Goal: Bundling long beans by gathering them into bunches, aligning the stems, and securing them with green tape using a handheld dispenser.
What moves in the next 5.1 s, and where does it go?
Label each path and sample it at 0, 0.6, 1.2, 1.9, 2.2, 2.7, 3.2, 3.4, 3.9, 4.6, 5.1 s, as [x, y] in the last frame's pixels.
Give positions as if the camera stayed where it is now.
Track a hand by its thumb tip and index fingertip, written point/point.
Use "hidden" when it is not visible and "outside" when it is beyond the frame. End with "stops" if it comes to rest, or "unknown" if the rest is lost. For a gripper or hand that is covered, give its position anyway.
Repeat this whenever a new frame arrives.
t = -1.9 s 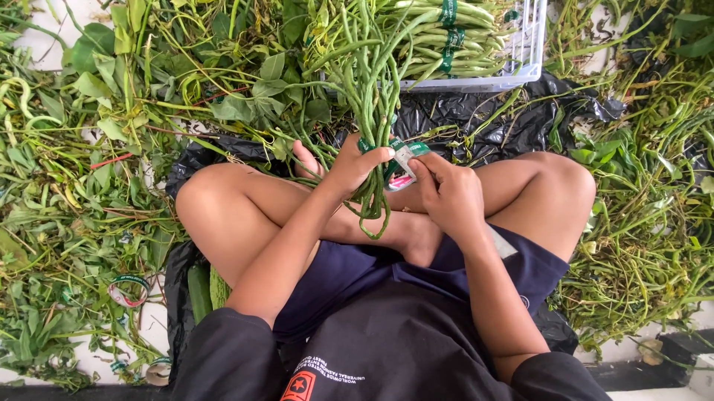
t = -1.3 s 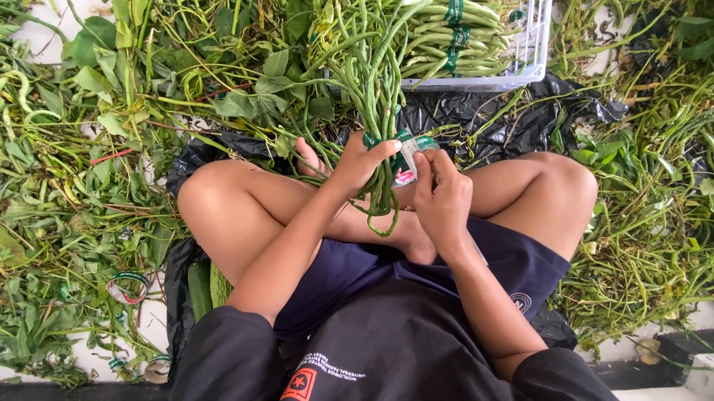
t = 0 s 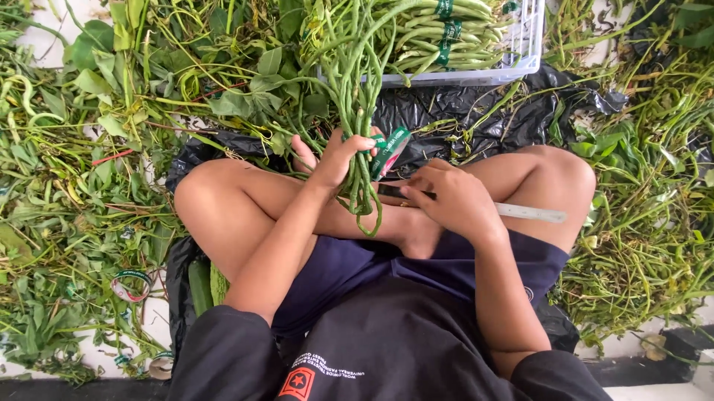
bunch of long beans: [356, 107] [372, 113] [367, 105] [367, 105] [367, 107] [369, 118] [407, 160] [398, 154] [271, 120] [401, 164] [394, 164]
roll of green tape: [389, 153] [404, 154] [422, 132] stops
metal ruler: [480, 206] [444, 177] stops
left hand: [377, 141]/[379, 148] [392, 153]/[391, 165] [371, 128]/[386, 146] [387, 133]/[377, 130] [397, 135]/[397, 135] [396, 151]/[394, 164] [416, 203]/[410, 186] [416, 203]/[405, 187] [288, 127]/[315, 109] [444, 201]/[437, 179] [367, 179]/[357, 129]
right hand: [410, 193]/[414, 185] [408, 155]/[417, 130] [420, 147]/[401, 148] [398, 159]/[397, 166] [392, 153]/[390, 162] [387, 163]/[380, 164] [367, 199]/[339, 234] [377, 186]/[345, 206] [429, 169]/[360, 228] [510, 131]/[444, 117] [517, 142]/[496, 104]

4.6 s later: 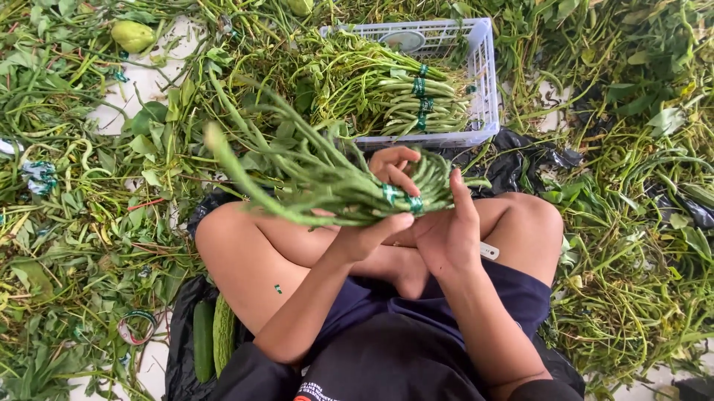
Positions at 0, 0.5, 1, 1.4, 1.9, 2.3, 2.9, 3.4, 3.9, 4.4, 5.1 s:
bunch of long beans: [385, 195] [383, 200] [403, 187] [404, 179] [407, 100] [397, 62] [395, 43] [396, 70] [393, 78] stops
left hand: [415, 216]/[410, 202] [362, 214]/[355, 177] [350, 181]/[331, 156] [354, 171]/[327, 142] [355, 78]/[335, 53] [350, 46]/[329, 17] [316, 46]/[286, 26] [372, 85]/[380, 68] [349, 107]/[363, 62] [325, 104]/[322, 73] [267, 130]/[262, 123]
right hand: [468, 174]/[422, 167] [473, 181]/[459, 157] [491, 169]/[504, 156] [501, 158]/[515, 176] [496, 94]/[521, 79] [471, 54]/[492, 50] [490, 70]/[523, 36] [435, 78]/[426, 63] [440, 81]/[425, 64] [432, 82]/[418, 66] [346, 207]/[336, 192]

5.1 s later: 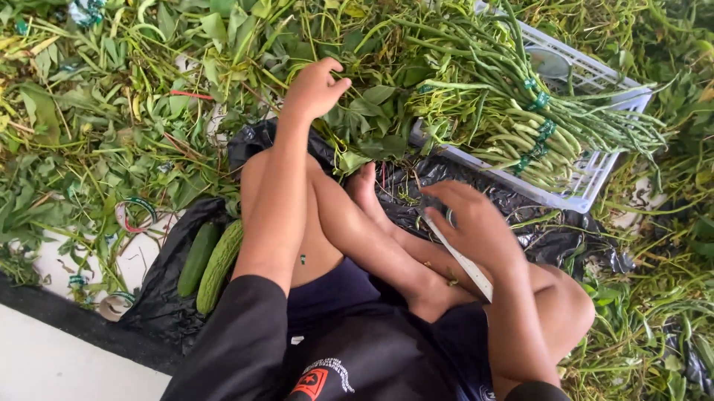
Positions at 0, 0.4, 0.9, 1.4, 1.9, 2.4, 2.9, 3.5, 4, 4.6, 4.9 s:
broad-leaved sprig: [363, 111] [352, 108] [356, 140] [398, 184] [402, 181] [411, 188] [399, 168] stops
leafy green stems: hidden hidden hidden hidden hidden hidden [296, 114] [282, 106] [292, 78] [300, 87] [291, 85]
left hand: [344, 81]/[337, 68] [340, 91]/[323, 73] [342, 119]/[347, 110] [346, 109]/[339, 96] [379, 134]/[369, 122] [366, 99]/[350, 94] [301, 52]/[288, 49] [242, 24]/[246, 28] [213, 23]/[218, 25] [234, 35]/[235, 36] [212, 24]/[205, 16]
right hand: [431, 214]/[422, 192] [375, 224]/[378, 210] [381, 209]/[385, 206] [395, 203]/[392, 202] [385, 185]/[384, 173] [382, 189]/[381, 170] [283, 144]/[287, 110] [291, 127]/[289, 122] [315, 101]/[331, 62] [318, 106]/[317, 83] [289, 117]/[287, 84]

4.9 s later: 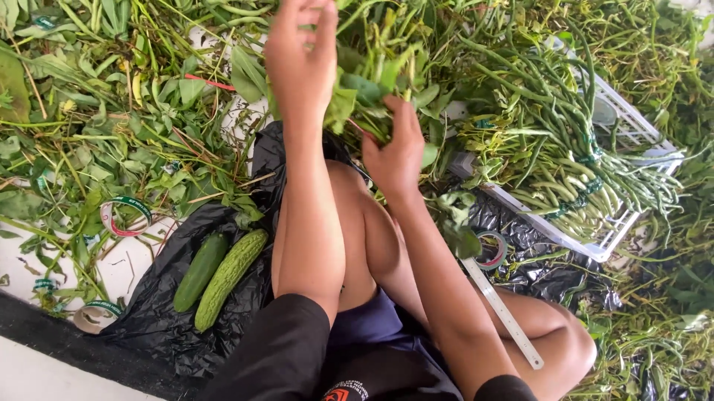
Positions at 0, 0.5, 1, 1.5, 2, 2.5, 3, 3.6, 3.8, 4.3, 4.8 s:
leafy green stems: [374, 89] [203, 132] [194, 158] stops
tangled clump of vines: hidden [400, 63] [400, 59] [415, 102] [456, 151] [479, 169] [472, 172] [459, 174] [458, 167] [459, 182] [459, 182]
crumpled green tape scrap: hidden hidden hidden [422, 127] [456, 173] [485, 163] [443, 72] [440, 135] [423, 96] [379, 85] [404, 84]
left hand: [334, 9]/outside [356, 19]/[345, 12] [375, 40]/[361, 28] [399, 79]/[394, 79] [455, 160]/[459, 151] [475, 160]/[476, 162] [434, 63]/[433, 80] [461, 164]/[428, 127] [431, 111]/[418, 112] [398, 99]/[387, 82] [439, 83]/[433, 80]
right hand: [371, 134]/[385, 100] [366, 95]/[358, 65] [390, 67]/[427, 27] [436, 117]/[435, 107] [467, 179]/[467, 164] [479, 181]/[484, 168] [478, 195]/[478, 182] [465, 221]/[481, 187] [469, 217]/[481, 190] [463, 216]/[525, 186] [456, 168]/[463, 161]

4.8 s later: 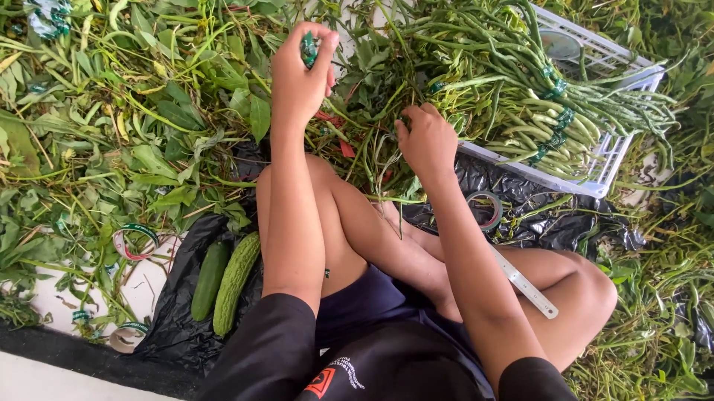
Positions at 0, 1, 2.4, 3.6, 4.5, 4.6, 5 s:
tangled clump of vines: [379, 128] [379, 128] [379, 128] [370, 145] [394, 136] stops
crumpled green tape scrap: [309, 48] [478, 123] [477, 141] [385, 134] [474, 206] [464, 218] [455, 215]
red plastic string: [340, 143] [340, 143] [340, 143] [340, 143] [340, 143] [340, 143] [380, 159]
left hand: [338, 38]/[337, 38] [470, 145]/[485, 107] [436, 141]/[432, 146] [346, 138]/[336, 127] [322, 49]/[320, 49] [325, 61]/[327, 52] [365, 152]/[371, 146]
right hand: [402, 124]/[408, 116] [479, 122]/[476, 125] [486, 134]/[476, 136] [398, 144]/[393, 125] [453, 200]/[459, 205] [443, 212]/[449, 216] [431, 212]/[440, 217]

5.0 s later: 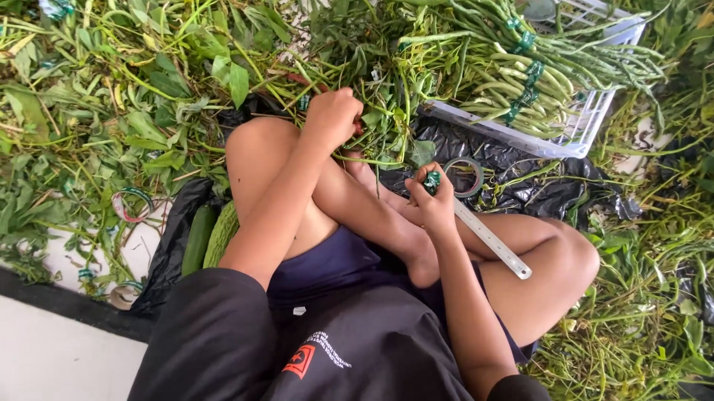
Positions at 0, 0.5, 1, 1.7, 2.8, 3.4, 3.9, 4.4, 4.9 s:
crumpled green tape scrap: [431, 178] [425, 177] [416, 181] [459, 195] [500, 174] [481, 175] [460, 175] [460, 175] hidden
red plastic string: [355, 125] [342, 146] [336, 158] [490, 173] [497, 162] [493, 182] stops
red-stemmed leafy sprig: hidden hidden hidden hidden hidden [325, 88] [345, 73] [400, 113] [432, 146]
left hand: [349, 125]/[354, 119] [323, 30]/[338, 37] [332, 112]/[320, 124] [424, 186]/[415, 189] [294, 81]/[298, 75] [309, 103]/[311, 104] [327, 38]/[315, 56] [449, 181]/[423, 172] [395, 100]/[366, 137]
right hand: [412, 179]/[419, 184] [411, 172]/[403, 168] [405, 175]/[398, 174] [481, 168]/[454, 165] [495, 186]/[511, 148] [449, 166]/[465, 148] [394, 168]/[392, 153] [419, 141]/[402, 145] [461, 190]/[450, 196]

